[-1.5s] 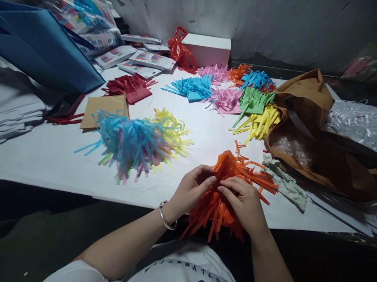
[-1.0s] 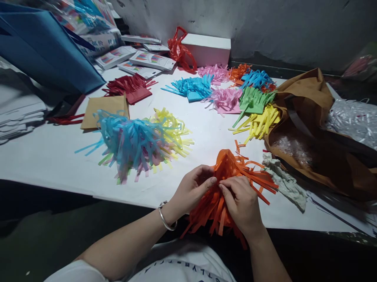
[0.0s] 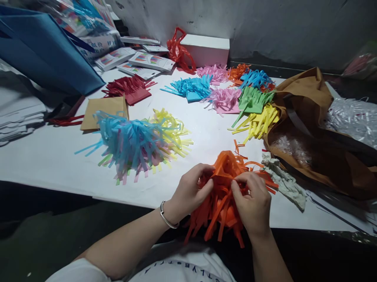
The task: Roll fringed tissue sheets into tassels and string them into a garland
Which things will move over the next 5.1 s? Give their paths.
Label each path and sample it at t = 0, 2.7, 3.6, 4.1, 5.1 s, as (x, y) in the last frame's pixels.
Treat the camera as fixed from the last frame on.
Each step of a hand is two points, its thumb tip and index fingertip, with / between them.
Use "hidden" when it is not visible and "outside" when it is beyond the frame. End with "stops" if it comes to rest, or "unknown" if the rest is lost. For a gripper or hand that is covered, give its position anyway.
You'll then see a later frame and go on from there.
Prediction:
stack of orange fringed tissue sheets: (223, 192) (163, 89) stops
orange fringed tissue tassel sheet: hidden hidden (248, 198) (259, 223) (320, 180)
left hand: (211, 179)/(215, 172) (194, 98)/(197, 94) (235, 160)/(227, 155) (260, 164)/(268, 178) (259, 232)/(262, 228)

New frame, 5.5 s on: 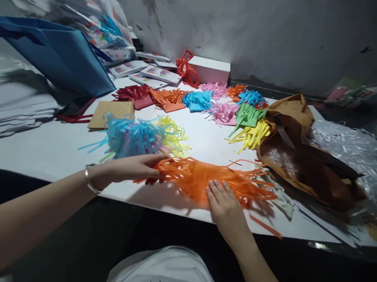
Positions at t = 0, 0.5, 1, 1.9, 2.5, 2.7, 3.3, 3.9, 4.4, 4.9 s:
orange fringed tissue tassel sheet: (206, 180) (203, 183) (203, 182) (202, 184) (201, 182) (201, 183) (201, 185) (199, 185) (203, 190) (199, 187)
left hand: (168, 177)/(174, 169) (199, 207)/(202, 199) (196, 197)/(202, 194) (190, 177)/(185, 184) (196, 184)/(200, 185) (193, 187)/(200, 189) (190, 178)/(186, 183) (193, 185)/(195, 186) (194, 186)/(190, 189) (194, 183)/(194, 185)
right hand: (215, 200)/(206, 188) (208, 209)/(206, 194) (208, 200)/(205, 191) (214, 178)/(214, 177) (205, 189)/(201, 185) (211, 192)/(204, 187) (214, 182)/(216, 190) (203, 187)/(200, 187) (215, 192)/(214, 196) (205, 191)/(200, 192)

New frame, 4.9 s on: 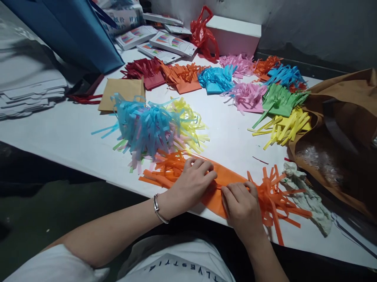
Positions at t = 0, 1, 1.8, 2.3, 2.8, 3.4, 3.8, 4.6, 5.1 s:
orange fringed tissue tassel sheet: (219, 186) (224, 190) (237, 172) (359, 246) (308, 246) (295, 224) (288, 217) (275, 237) (253, 238)
orange fringed tissue tassel sheet: (214, 201) (214, 201) (214, 201) (243, 190) (226, 177) stops
left hand: (213, 180)/(212, 181) (214, 182)/(212, 187) (222, 193)/(231, 192) (254, 201)/(266, 199) outside/(329, 250) (347, 224)/(332, 225) (333, 171)/(330, 175) (318, 222)/(297, 214) (267, 218)/(266, 222)
right hand: (226, 192)/(220, 191) (236, 189)/(236, 195) (257, 186)/(250, 187) outside (374, 279)/(366, 264) (335, 231)/(314, 212) (356, 240)/(328, 223) (309, 233)/(297, 226) (270, 228)/(260, 235)

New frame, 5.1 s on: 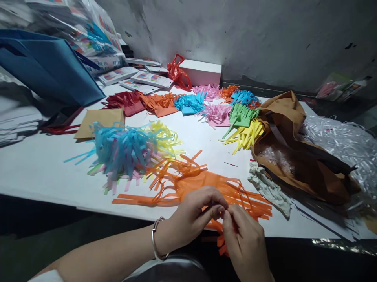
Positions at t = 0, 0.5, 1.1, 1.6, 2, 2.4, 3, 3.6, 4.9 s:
orange fringed tissue tassel sheet: (220, 231) (219, 229) (183, 174) (145, 143) stops
orange fringed tissue tassel sheet: (200, 186) (200, 186) (200, 186) (200, 192) (209, 190) (205, 186) (201, 194) (199, 194) (193, 191)
left hand: (223, 205)/(225, 210) (210, 206)/(214, 207) (124, 145)/(129, 141) (197, 217)/(205, 192) (196, 203)/(204, 191) (186, 201)/(197, 198) (184, 210)/(194, 206) (182, 197)/(190, 198) (184, 195)/(189, 197)
right hand: (227, 213)/(221, 223) (213, 215)/(209, 213) (219, 210)/(224, 192) (204, 208)/(207, 197) (223, 211)/(222, 193) (205, 211)/(199, 198) (212, 213)/(204, 203) (210, 201)/(207, 202) (195, 201)/(191, 195)

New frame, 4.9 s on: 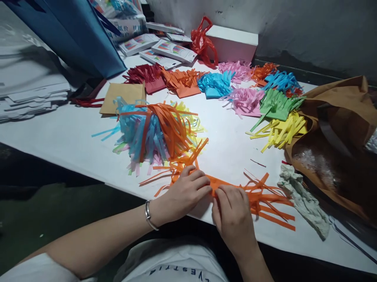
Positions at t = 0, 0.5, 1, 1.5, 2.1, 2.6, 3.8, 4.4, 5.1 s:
orange fringed tissue tassel sheet: (216, 186) (218, 188) (215, 185) (217, 193) (214, 188) (214, 190) (229, 196) (298, 270) (311, 234)
left hand: (208, 190)/(211, 192) (207, 179)/(201, 184) (209, 182)/(207, 181) (206, 189)/(204, 193) (206, 184)/(207, 187) (209, 187)/(210, 190) (222, 190)/(221, 196) (290, 229)/(268, 231) (335, 200)/(321, 202)
right hand: (219, 198)/(215, 191) (234, 192)/(234, 199) (223, 193)/(217, 193) (231, 197)/(228, 198) (220, 192)/(217, 195) (221, 193)/(216, 193) (233, 198)/(226, 198) (282, 234)/(298, 224) (323, 216)/(305, 213)

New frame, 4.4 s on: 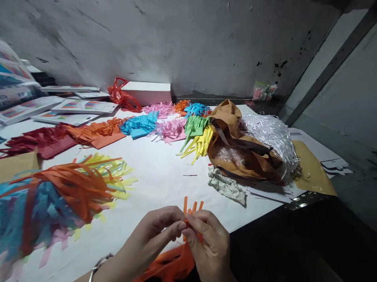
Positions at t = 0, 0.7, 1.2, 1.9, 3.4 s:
orange fringed tissue tassel sheet: (180, 251) (216, 217) (218, 218) (213, 231) (137, 279)
left hand: (187, 221)/(183, 234) (228, 179)/(225, 185) (234, 156)/(234, 161) (223, 167)/(222, 167) (131, 264)/(134, 264)
right hand: (188, 229)/(185, 214) (230, 194)/(223, 199) (230, 195)/(223, 200) (228, 197)/(223, 200) (140, 266)/(136, 277)

